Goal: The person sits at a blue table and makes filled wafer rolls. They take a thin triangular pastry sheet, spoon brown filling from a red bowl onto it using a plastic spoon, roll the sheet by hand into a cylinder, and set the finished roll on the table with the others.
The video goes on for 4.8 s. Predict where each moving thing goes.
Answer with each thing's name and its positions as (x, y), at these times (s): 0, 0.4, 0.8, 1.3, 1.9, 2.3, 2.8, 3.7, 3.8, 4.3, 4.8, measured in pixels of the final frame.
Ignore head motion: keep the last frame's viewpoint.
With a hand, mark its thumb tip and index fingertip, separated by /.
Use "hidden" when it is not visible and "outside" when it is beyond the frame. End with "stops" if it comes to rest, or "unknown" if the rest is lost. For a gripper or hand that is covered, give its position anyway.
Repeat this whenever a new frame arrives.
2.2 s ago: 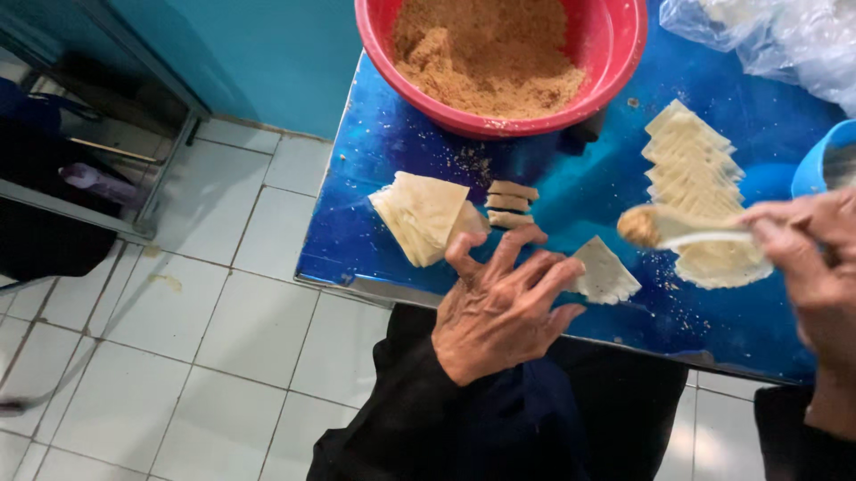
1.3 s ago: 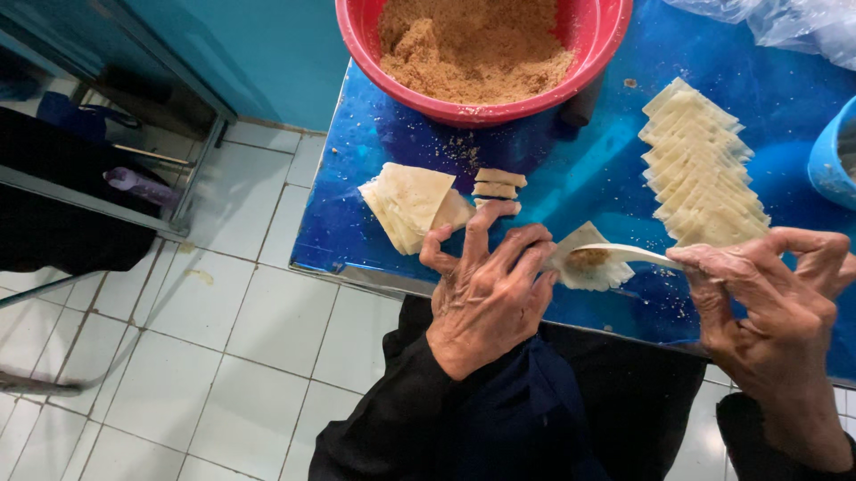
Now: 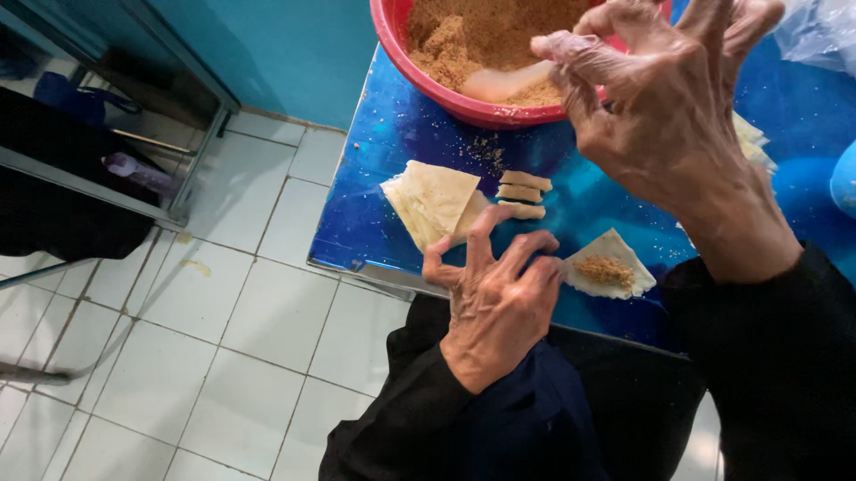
triangular pastry sheet: (609, 267) (609, 267) (621, 272) (617, 268) (611, 262) (609, 256) (606, 259) (613, 252) stops
left hand: (552, 273)/(550, 273) (557, 267)/(556, 267) (594, 285)/(596, 277) (585, 277)/(599, 263) (582, 282)/(594, 275) (597, 280)/(592, 269) (588, 268)/(603, 256) (589, 269)/(603, 260) (592, 269)/(602, 258) (587, 260)/(608, 243) (596, 256)/(610, 241)
right hand: (586, 76)/(570, 46) (669, 285)/(682, 271) (647, 293)/(664, 283) (642, 291)/(640, 268) (621, 304)/(628, 275) (623, 284)/(619, 267) (623, 287)/(617, 263) (627, 284)/(625, 262) (623, 279)/(621, 260) (618, 264)/(627, 248) (626, 258)/(634, 245)

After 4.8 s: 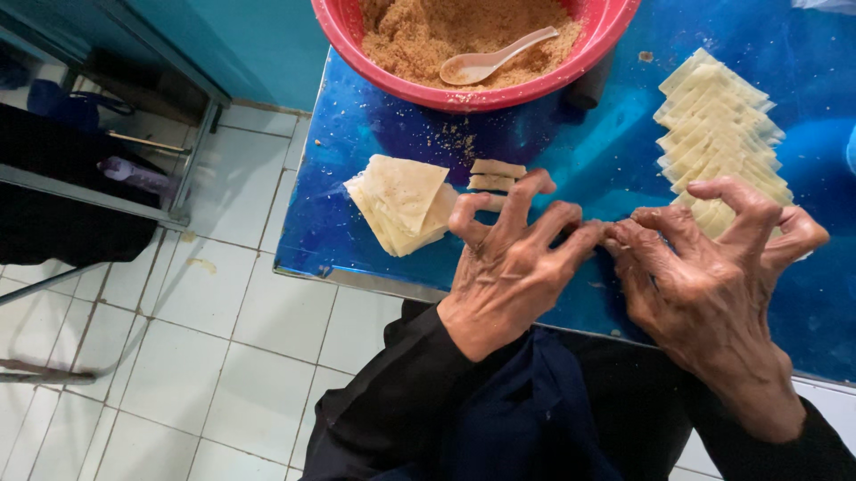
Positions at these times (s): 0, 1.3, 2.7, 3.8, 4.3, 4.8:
white plastic spoon: (495, 60) (495, 60) (495, 60) (495, 60) (497, 28) (466, 0)
triangular pastry sheet: (602, 232) hidden (466, 198) stops
triangular pastry sheet: (739, 219) (739, 219) (778, 176) (614, 227) stops
left hand: (580, 245)/(594, 229) (457, 219)/(463, 164) (671, 278)/(688, 236) (543, 262)/(555, 255) (535, 249)/(545, 240) (530, 248)/(538, 237)
right hand: (616, 244)/(624, 229) (510, 209)/(511, 184) (839, 173)/(855, 174) (641, 80)/(641, 69) (508, 64)/(523, 28) (489, 25)/outside

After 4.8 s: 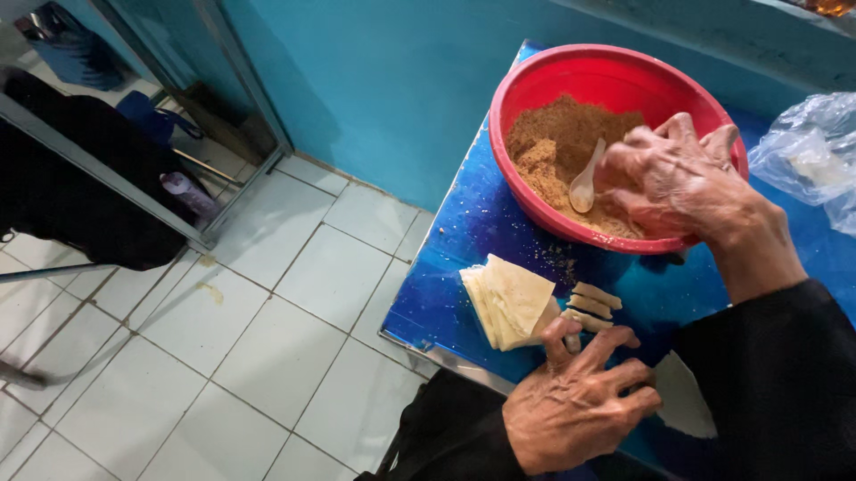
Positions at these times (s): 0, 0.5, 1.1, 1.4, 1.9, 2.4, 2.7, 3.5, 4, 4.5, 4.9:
white plastic spoon: (587, 176) (597, 187) (609, 185) (614, 185) (703, 201) (731, 203) (758, 369) (703, 439) (711, 446) (765, 243) (637, 251)
triangular pastry sheet: (683, 398) (683, 398) (683, 398) (683, 398) (683, 398) (683, 398) (684, 427) (676, 435) (685, 445) stops
left hand: (628, 413)/(641, 405) (627, 417)/(640, 404) (633, 413)/(643, 405) (633, 414)/(644, 406) (639, 421)/(646, 414) (640, 426)/(647, 418) (637, 454)/(650, 437) (636, 456)/(639, 427) (634, 455)/(639, 429) (632, 468)/(634, 425) (626, 452)/(626, 439)
right hand: (603, 200)/(606, 174) (619, 212)/(593, 158) (628, 170)/(626, 163) (631, 179)/(630, 173) (725, 191)/(724, 177) (765, 201)/(755, 188) (797, 388)/(782, 359) (743, 473)/(751, 457) outside/(765, 474) (804, 283)/(797, 261) (746, 414)/(753, 388)

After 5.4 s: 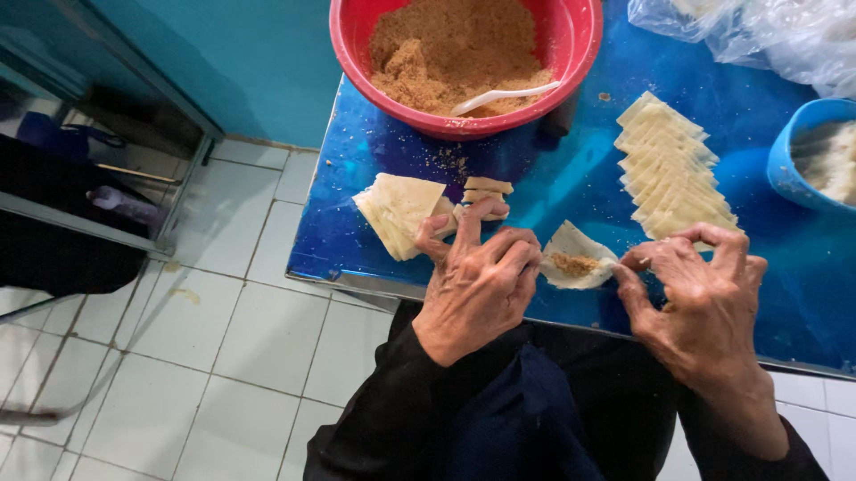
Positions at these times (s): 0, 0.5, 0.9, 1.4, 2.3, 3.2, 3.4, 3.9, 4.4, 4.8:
triangular pastry sheet: (576, 259) (568, 259) (573, 258) (577, 257) (573, 245) (568, 240) (568, 239) (572, 237) (561, 217) (535, 219)
left hand: (527, 268)/(531, 263) (530, 275)/(548, 249) (548, 269)/(565, 251) (554, 276)/(562, 267) (549, 264)/(562, 252) (558, 258)/(565, 242) (553, 249)/(560, 238) (553, 249)/(561, 237) (498, 228)/(509, 189) (444, 214)/(451, 176)
right hand: (618, 275)/(629, 264) (596, 281)/(591, 256) (587, 280)/(597, 251) (582, 300)/(583, 267) (593, 260)/(587, 239) (585, 264)/(585, 242) (587, 257)/(585, 238) (587, 248)/(588, 234) (571, 243)/(578, 205) (544, 230)/(544, 206)

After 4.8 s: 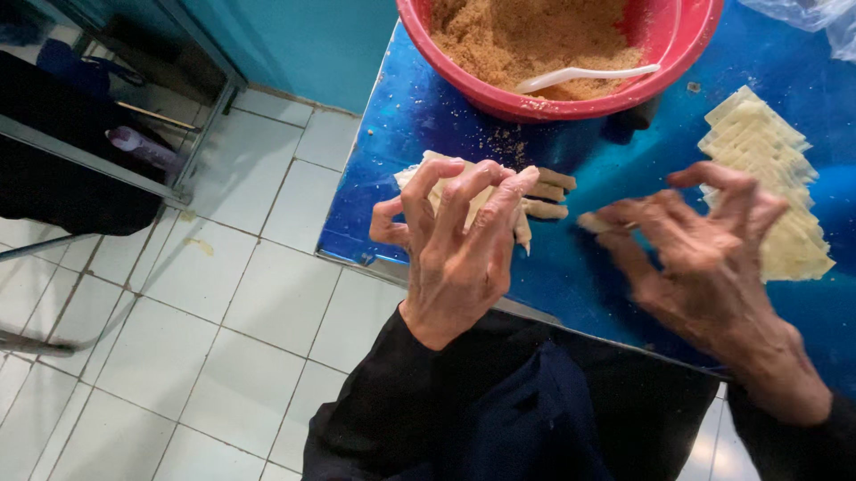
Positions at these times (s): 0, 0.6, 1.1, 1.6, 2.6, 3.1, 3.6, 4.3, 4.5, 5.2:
triangular pastry sheet: (598, 223) (541, 222) stops
triangular pastry sheet: (786, 250) (786, 250) (778, 252) (766, 242) (745, 250) (747, 257) (800, 232) (717, 249) (637, 292) (634, 271)
left hand: (507, 212)/(529, 172) (551, 245)/(560, 206) (693, 275)/(741, 252) (689, 278)/(740, 252) (692, 271)/(728, 254) (680, 279)/(730, 258) (679, 283)/(729, 256) (658, 300)/(716, 232) (604, 288)/(646, 254) (578, 311)/(586, 298)
right hand: (607, 236)/(612, 209) (760, 295)/(776, 266) (762, 292)/(780, 272) (776, 279)/(789, 273) (752, 260)/(756, 238) (736, 288)/(759, 243) outside (756, 259)/(751, 232) (634, 316)/(640, 296) (672, 270)/(682, 253)

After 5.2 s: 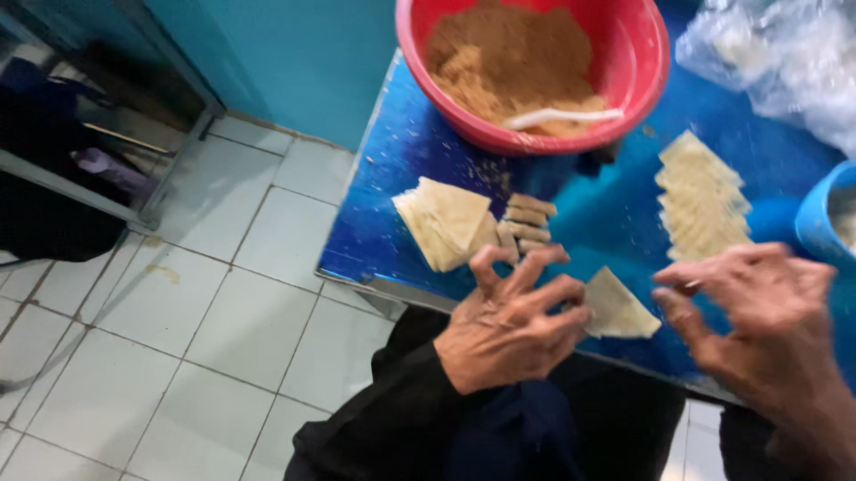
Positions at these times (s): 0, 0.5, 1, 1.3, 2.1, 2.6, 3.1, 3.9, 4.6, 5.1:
white plastic spoon: (559, 115) (532, 107) (547, 91) (531, 91) (659, 270) (636, 316) (624, 319) (554, 122) (533, 134) (533, 134)
triangular pastry sheet: (617, 307) (617, 307) (617, 307) (617, 307) (608, 311) (596, 315) (598, 317) stops
left hand: (576, 332)/(584, 319) (572, 313)/(565, 299) (570, 314)/(564, 298) (568, 312)/(562, 303) (568, 337)/(575, 314) (565, 342)/(573, 307) (562, 343)/(567, 303) (549, 326)/(552, 319) (564, 321)/(565, 316) (577, 334)/(593, 314)
right hand: (656, 293)/(665, 277) (536, 110)/(550, 97) (560, 85)/(567, 76) (543, 65)/(542, 65) (697, 271)/(685, 254) (676, 333)/(667, 313) (685, 354)/(660, 330) (605, 153)/(594, 131) (641, 347)/(652, 334) (625, 342)/(622, 320)

